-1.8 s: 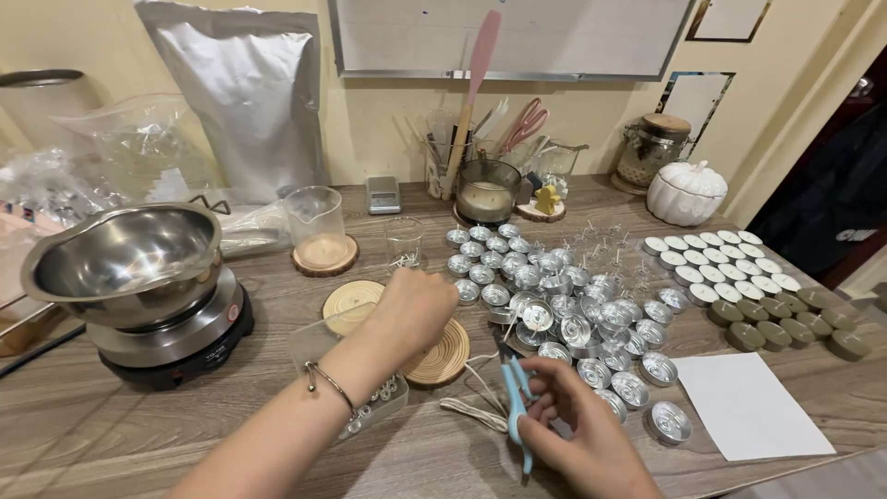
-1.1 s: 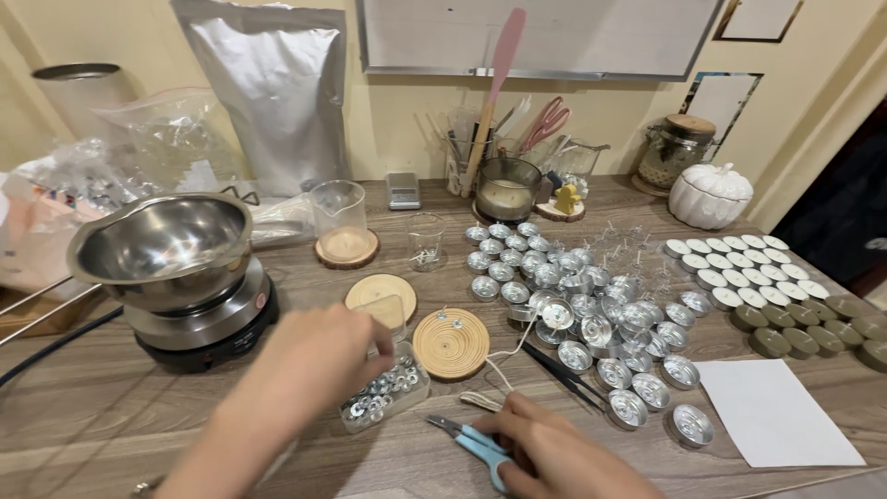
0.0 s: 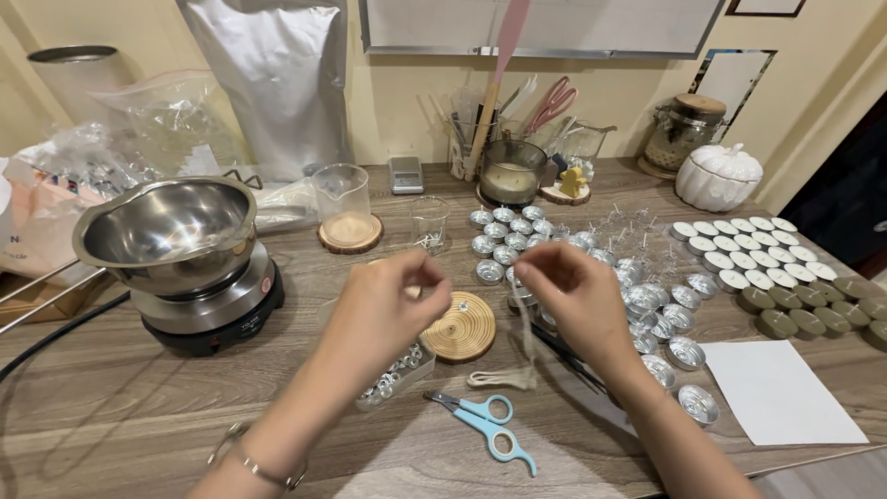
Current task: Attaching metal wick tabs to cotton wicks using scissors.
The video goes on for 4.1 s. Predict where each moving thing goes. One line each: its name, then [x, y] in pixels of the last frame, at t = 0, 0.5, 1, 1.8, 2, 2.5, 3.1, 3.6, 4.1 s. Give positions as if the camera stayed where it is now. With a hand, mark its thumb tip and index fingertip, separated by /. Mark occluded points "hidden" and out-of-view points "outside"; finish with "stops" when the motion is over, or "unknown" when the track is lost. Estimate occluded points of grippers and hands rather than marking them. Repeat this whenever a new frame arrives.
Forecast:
bundle of white cotton wick: [516, 371] [512, 344] [510, 353] [500, 344] [502, 338] [503, 341] stops
small metal wick tab: [420, 292] [464, 273] [471, 284] stops
left hand: [445, 287]/[438, 285] [455, 267]/[458, 263] [458, 285]/[470, 279] [471, 301]/[466, 288] [469, 297]/[468, 280] [468, 300]/[464, 284] [460, 289]/[472, 269] [465, 296]/[478, 273] [471, 298]/[477, 282]
right hand: [520, 271]/[520, 268] [499, 278]/[490, 269] [483, 296]/[478, 289] [480, 296]/[484, 290] [487, 291]/[487, 291] [487, 292]/[486, 292] [487, 295]/[488, 291] [487, 297]/[494, 289] [485, 294]/[487, 289]

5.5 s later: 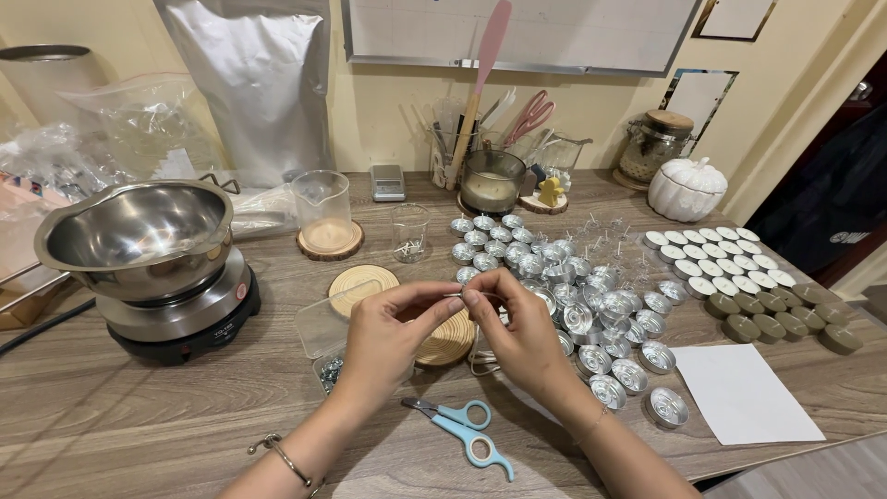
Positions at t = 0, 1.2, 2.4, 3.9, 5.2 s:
light blue scissors: [462, 428] [462, 428] [492, 376] [478, 367] [479, 406]
bundle of white cotton wick: [480, 358] [477, 350] [502, 306] hidden [487, 358]
small metal wick tab: [456, 295] [456, 292] [464, 295] [458, 291] [444, 280]
left hand: [455, 304]/[458, 291] [447, 302]/[450, 291] [454, 304]/[459, 295] [448, 300]/[453, 292] [431, 284]/[447, 300]
right hand: [466, 299]/[464, 301] [495, 362]/[496, 353] [483, 390]/[471, 352] [469, 383]/[449, 333] [498, 404]/[496, 408]

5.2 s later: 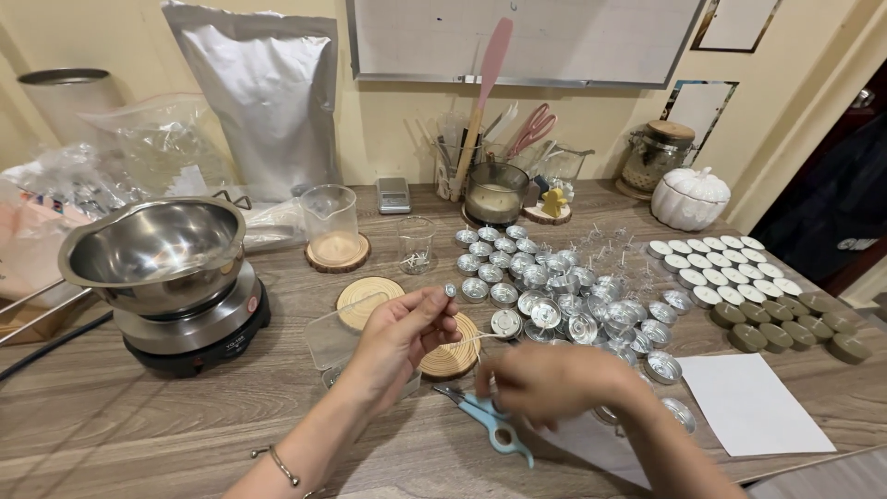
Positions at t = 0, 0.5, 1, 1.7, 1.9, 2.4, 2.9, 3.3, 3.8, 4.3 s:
bundle of white cotton wick: [485, 355] [485, 355] [485, 355] [485, 355] [481, 375] [493, 367] [487, 373] [481, 375] [479, 368] [474, 366]
small metal wick tab: [450, 290] [454, 300] [445, 309] [435, 321] [435, 321] [435, 321] hidden hidden hidden hidden
left hand: [438, 294]/[454, 309] [443, 300]/[462, 315] [438, 311]/[430, 299] [378, 345]/[365, 341] [375, 356]/[372, 357] [378, 337]/[376, 344] [450, 317]/[446, 305] [449, 316]/[451, 301] [445, 320]/[448, 303] [451, 317]/[456, 296]
right hand: [505, 412]/[504, 416] [463, 299]/[455, 299] [483, 277]/[476, 271] [474, 305]/[471, 307] [458, 349]/[456, 332] [490, 292]/[488, 295] [471, 307]/[469, 306] [465, 312]/[465, 306] [463, 318]/[464, 308] [466, 312]/[470, 300]

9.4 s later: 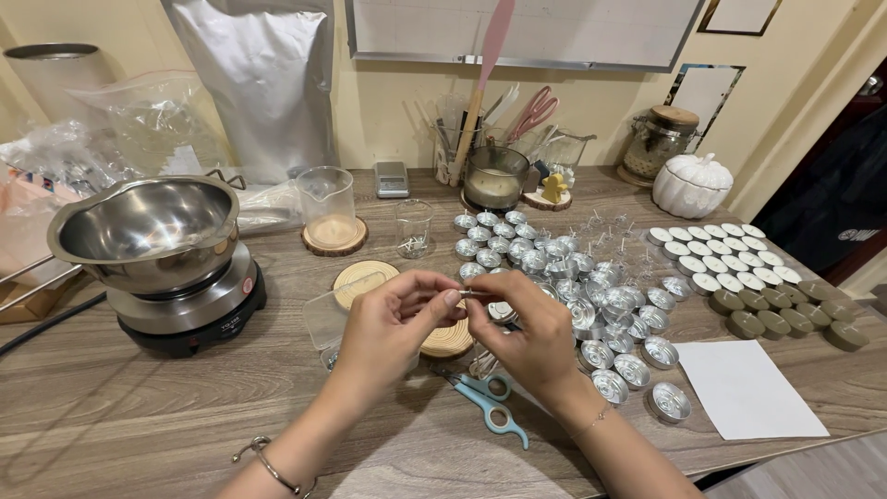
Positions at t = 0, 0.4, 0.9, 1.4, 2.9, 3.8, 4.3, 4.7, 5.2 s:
light blue scissors: [484, 399] [484, 399] [484, 399] [484, 399] [487, 405] [472, 357] [468, 355] [476, 361] [487, 381]
bundle of white cotton wick: [482, 362] [484, 362] [485, 362] [490, 362] [500, 360] [491, 298] [491, 301] [491, 296] [480, 349]
small metal wick tab: [463, 294] [463, 298] [467, 294] [465, 300] [444, 284] [448, 281] [451, 288] [455, 293] [432, 280]
left hand: [451, 297]/[456, 288] [450, 307]/[457, 290] [454, 310]/[459, 290] [455, 312]/[461, 299] [436, 290]/[443, 279] [441, 290]/[447, 279] [444, 298]/[448, 285] [447, 302]/[451, 293] [424, 279]/[433, 270]
right hand: [469, 303]/[472, 284] [467, 307]/[465, 289] [471, 304]/[466, 290] [471, 311]/[466, 299] [522, 426]/[502, 385] [474, 374]/[448, 341] [467, 371]/[440, 335] [472, 376]/[446, 332] [488, 399]/[476, 337]

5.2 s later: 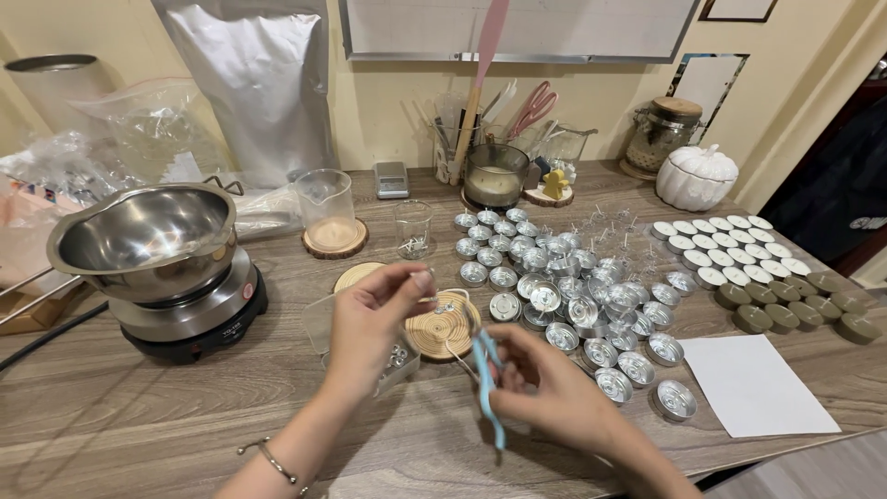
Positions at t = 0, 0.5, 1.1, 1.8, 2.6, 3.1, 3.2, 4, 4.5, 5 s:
light blue scissors: [486, 380] [468, 407] stops
bundle of white cotton wick: [463, 355] [463, 355] [484, 354] [488, 350] [486, 357] [488, 356] [489, 354] [478, 361] [474, 360] [474, 352]
small metal wick tab: [430, 280] [429, 295] [436, 301] [443, 308] [443, 308] [443, 308] [443, 308] hidden hidden hidden
left hand: [421, 280]/[431, 269] [425, 299]/[428, 288] [417, 316]/[411, 304] [419, 306]/[411, 284] [373, 348]/[379, 349] [385, 340]/[381, 340] [396, 340]/[387, 337] [434, 295]/[447, 288] [438, 292]/[451, 283] [448, 298]/[458, 283]
right hand: [488, 399]/[475, 336] [487, 429]/[472, 389] [450, 282]/[450, 299] [489, 287]/[483, 303] [478, 281]/[471, 298] [482, 285]/[474, 300] [481, 285]/[475, 298] [467, 303]/[465, 300] [466, 301]/[468, 288] [468, 299]/[470, 284]

